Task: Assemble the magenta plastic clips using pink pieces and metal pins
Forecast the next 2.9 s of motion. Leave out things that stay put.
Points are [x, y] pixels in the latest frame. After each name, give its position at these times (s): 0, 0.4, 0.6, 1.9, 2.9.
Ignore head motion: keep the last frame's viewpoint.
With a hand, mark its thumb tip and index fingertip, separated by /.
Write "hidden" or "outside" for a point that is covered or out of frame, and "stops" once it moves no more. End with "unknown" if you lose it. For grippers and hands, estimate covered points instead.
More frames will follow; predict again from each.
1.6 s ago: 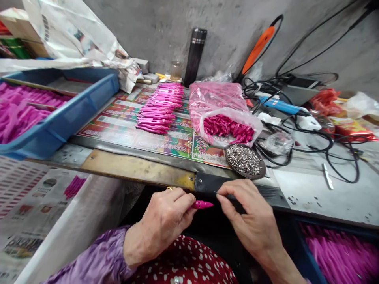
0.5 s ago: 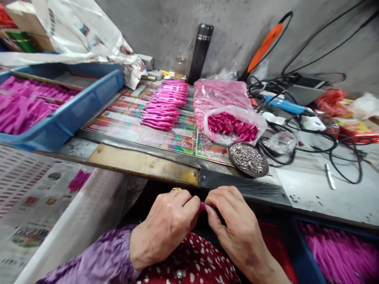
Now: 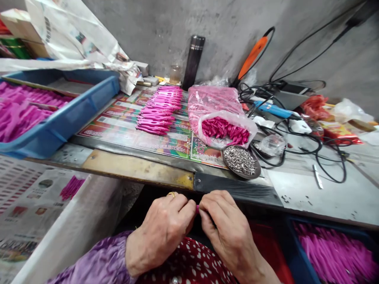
magenta plastic clip assembly: [197, 209] [205, 208] [211, 207] [201, 202] [197, 206]
left hand: [186, 208]/[191, 217] [194, 211]/[199, 213] [200, 206]/[204, 207] [193, 200]/[196, 204] [192, 208]/[192, 213]
right hand: [206, 208]/[197, 212] [200, 204]/[199, 210] [219, 196]/[215, 196] [245, 175]/[241, 177] [210, 205]/[205, 210]

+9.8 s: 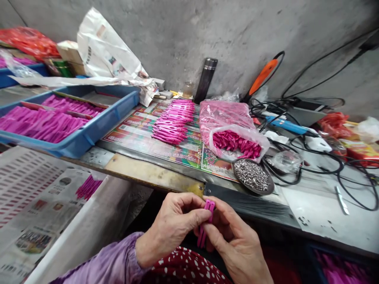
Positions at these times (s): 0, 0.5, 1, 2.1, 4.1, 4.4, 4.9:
pink plastic clip leg: [204, 219] [207, 218] [212, 228] [209, 202] hidden hidden hidden
pink plastic clip leg: [209, 219] [212, 219] [216, 230] [211, 204] hidden hidden hidden
left hand: [215, 212]/[211, 217] [221, 211]/[215, 219] [230, 223]/[220, 228] [213, 203]/[216, 205] unknown
right hand: [205, 221]/[202, 199] [206, 220]/[203, 199] [219, 219]/[211, 207] [270, 181]/[261, 182] unknown

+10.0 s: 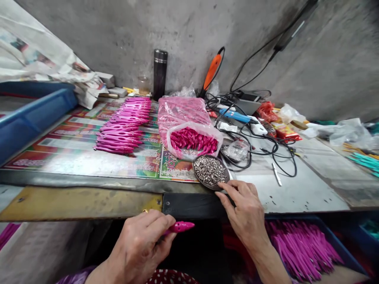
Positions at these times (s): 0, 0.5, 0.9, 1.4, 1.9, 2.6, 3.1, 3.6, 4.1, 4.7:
glossy magenta pointed cap: [184, 226] [183, 228] [183, 232] [181, 246] [182, 250] [180, 250] [197, 242] [186, 229] [181, 225] [181, 231]
left hand: [170, 224]/[176, 226] [169, 227]/[177, 229] [170, 234]/[175, 235] [172, 243]/[173, 254] [175, 249]/[172, 260] [170, 247]/[171, 260] [175, 248]/[182, 251] [173, 228]/[180, 230] [168, 225]/[175, 225] [167, 235]/[172, 235]
right hand: [221, 190]/[218, 183] [221, 189]/[219, 191] [215, 202]/[214, 206] [189, 240]/[185, 252] [189, 242]/[188, 254] [187, 245]/[181, 253] [183, 236]/[182, 250] [217, 193]/[213, 189] [215, 188]/[211, 187] [200, 216]/[198, 224]

